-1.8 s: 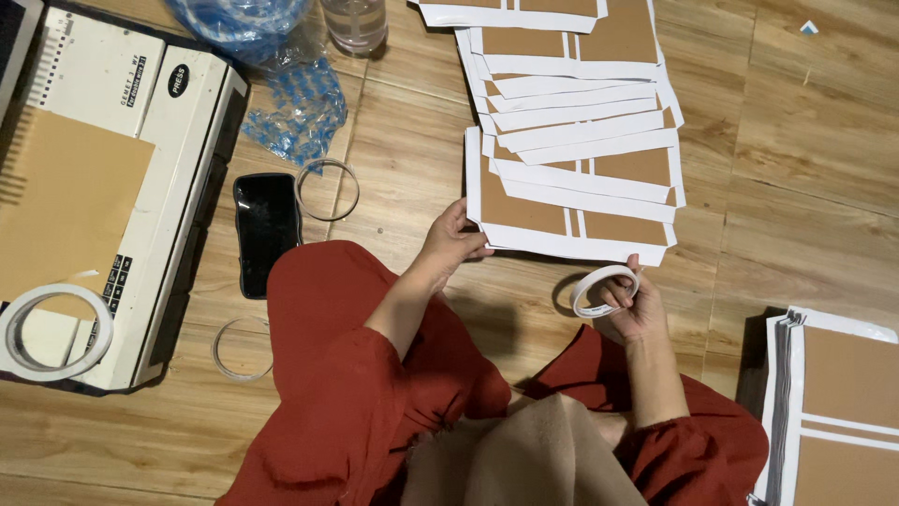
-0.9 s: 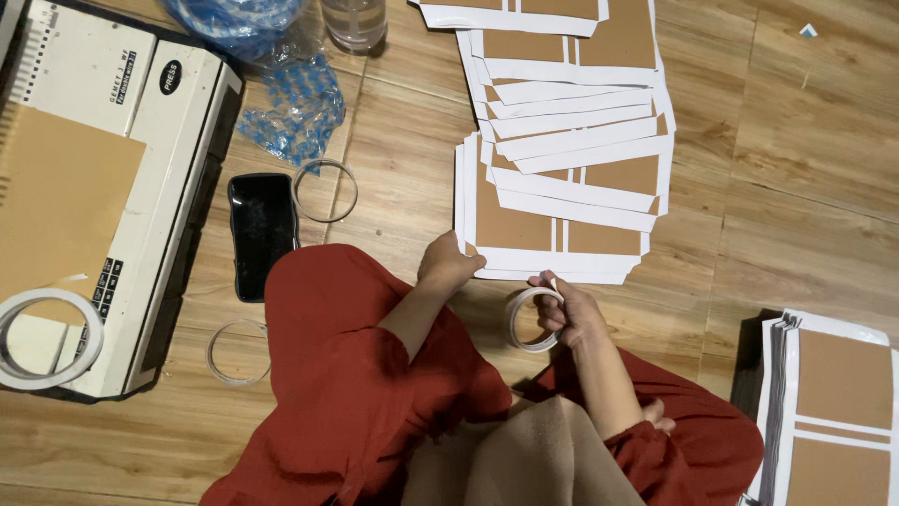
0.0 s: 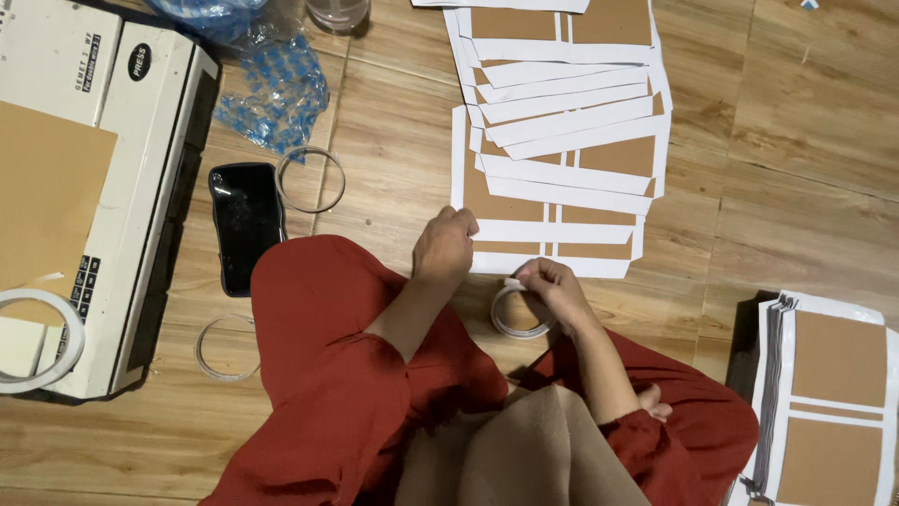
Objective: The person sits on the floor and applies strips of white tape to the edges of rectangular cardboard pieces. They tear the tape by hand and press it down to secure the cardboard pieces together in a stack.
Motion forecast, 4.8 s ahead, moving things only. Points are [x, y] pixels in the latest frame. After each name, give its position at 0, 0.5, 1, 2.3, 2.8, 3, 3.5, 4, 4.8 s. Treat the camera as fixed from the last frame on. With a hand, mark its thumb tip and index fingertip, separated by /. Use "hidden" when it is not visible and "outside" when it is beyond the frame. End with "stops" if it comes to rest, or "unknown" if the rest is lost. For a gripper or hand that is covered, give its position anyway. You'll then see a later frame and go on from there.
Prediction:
white tape roll: [521, 311] [504, 307] [498, 302] [655, 308] [657, 307] [681, 314] [684, 314] [707, 300] [707, 300]
left hand: [465, 238]/[472, 234] [464, 247]/[462, 235] [466, 249]/[467, 241] [461, 240]/[464, 244] [590, 298]/[602, 286] [595, 308]/[598, 289] [596, 299]/[603, 288] [437, 132]/[419, 117] [484, 109]/[475, 109]
right hand: [520, 277]/[518, 278] [488, 272]/[491, 269] [484, 266]/[486, 267] [624, 281]/[630, 278] [635, 274]/[636, 270] [634, 280]/[628, 277] [697, 246]/[706, 262] [698, 204]/[709, 208] [644, 165]/[651, 157]

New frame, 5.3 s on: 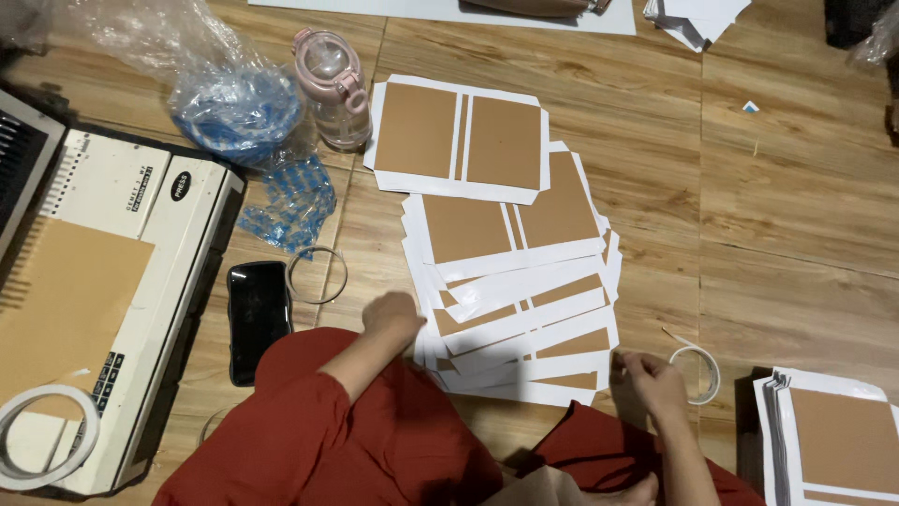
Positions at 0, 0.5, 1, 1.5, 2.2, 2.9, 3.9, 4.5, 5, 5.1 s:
stack of brown and white cardboard pieces: [513, 288] [511, 299] [511, 299] [511, 299] [512, 309] [514, 299] [521, 303] [541, 301] [542, 310] [533, 304]
brown and white cardboard piece: [461, 138] [460, 137] [493, 128] [502, 138] [506, 252] [517, 290] [521, 296] [532, 324] hidden hidden
left hand: [427, 321]/[407, 318] [384, 162]/[365, 173] [423, 157]/[404, 165] [420, 161]/[414, 166] [435, 292]/[401, 277] [447, 325]/[409, 308] [449, 325]/[429, 297] [449, 317]/[415, 247] [432, 317]/[420, 284] [435, 313]/[423, 266]
right hand: [628, 355]/[622, 363] [554, 221]/[559, 206] [560, 213]/[563, 200] [579, 157]/[592, 161] [589, 276]/[605, 275] [592, 287]/[621, 283] [586, 336]/[605, 320] [639, 347]/[673, 310] [644, 360]/[682, 336] [634, 357]/[666, 318]

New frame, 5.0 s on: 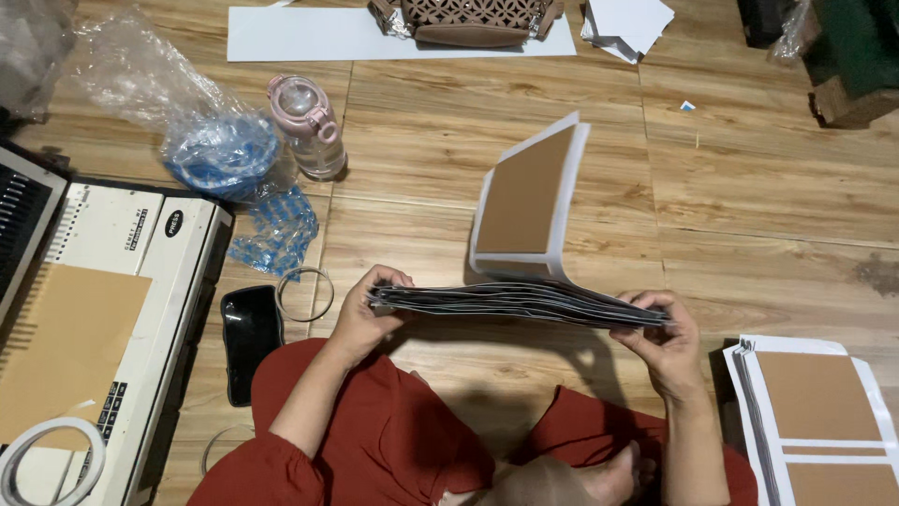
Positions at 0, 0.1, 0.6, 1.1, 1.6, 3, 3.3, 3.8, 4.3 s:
white tape roll: [672, 353] [672, 353] [672, 353] [672, 353] [672, 353] [453, 326] [462, 325] stops
stack of brown and white cardboard pieces: [517, 302] [508, 298] [515, 299] [504, 297] [527, 221] [494, 247] stops
brown and white cardboard piece: hidden hidden hidden hidden [523, 221] [492, 242] stops
left hand: [412, 316]/[398, 286] [415, 312]/[400, 270] [434, 305]/[410, 198] [440, 270]/[451, 240] [421, 266]/[400, 229] [434, 296]/[444, 309] [446, 311]/[451, 303] [425, 295]/[427, 289] [426, 305]/[429, 294]
right hand: [608, 331]/[637, 305] [599, 330]/[621, 291] [609, 338]/[603, 311] [518, 310]/[518, 257] [561, 240]/[578, 234] [452, 313]/[457, 309] [452, 313]/[453, 304] [443, 309]/[445, 307] [449, 308]/[447, 308]

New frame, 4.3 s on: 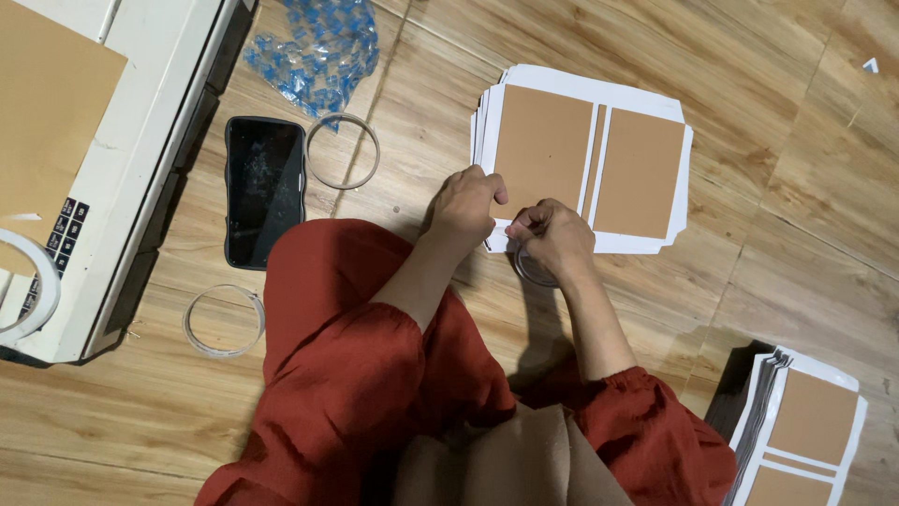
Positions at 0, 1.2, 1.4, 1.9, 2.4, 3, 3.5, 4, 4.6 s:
white tape roll: [537, 263] [684, 265] [696, 275] [692, 279] [659, 284] [696, 290] [652, 307] [591, 307] [645, 287]
brown and white cardboard piece: [594, 163] [594, 163] [594, 163] [594, 163] [573, 157] [564, 158] [533, 155] [531, 152] [577, 129]
thin empty tape ring: [341, 150] [341, 150] [341, 150] [341, 150] [341, 150] [341, 150] [341, 150] [354, 147] [401, 171]
left hand: [490, 218]/[500, 206] [496, 227]/[497, 201] [497, 226]/[498, 203] [495, 226]/[498, 203] [603, 271]/[615, 255] [587, 261]/[602, 242] [535, 292]/[513, 222] [443, 158]/[406, 115] [472, 168]/[449, 150]
right hand: [518, 232]/[515, 231] [656, 252]/[662, 250] [669, 251]/[673, 252] [663, 248]/[665, 248] [639, 262]/[640, 262] [641, 260]/[635, 251] [671, 246]/[679, 257] [593, 259]/[598, 261] [641, 235]/[667, 244]

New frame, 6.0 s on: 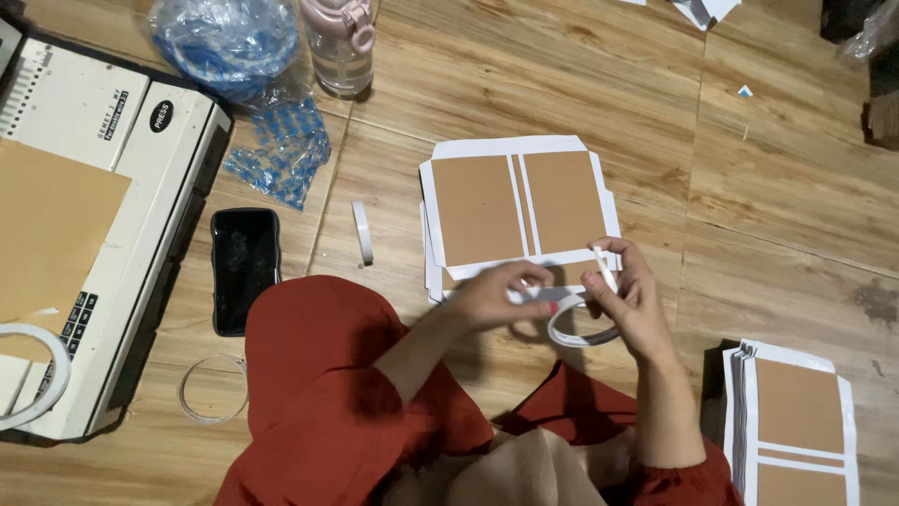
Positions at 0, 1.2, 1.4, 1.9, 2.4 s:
white tape roll: [584, 319] [536, 335] [520, 327] [490, 322] [490, 322]
left hand: [557, 321]/[551, 286] [491, 301]/[488, 307] [443, 274]/[442, 268] [449, 283]/[456, 277] [454, 297]/[456, 285]
right hand: [584, 275]/[595, 243] [513, 308]/[516, 306] [501, 308]/[506, 307] [465, 300]/[467, 300] [467, 298]/[467, 299]

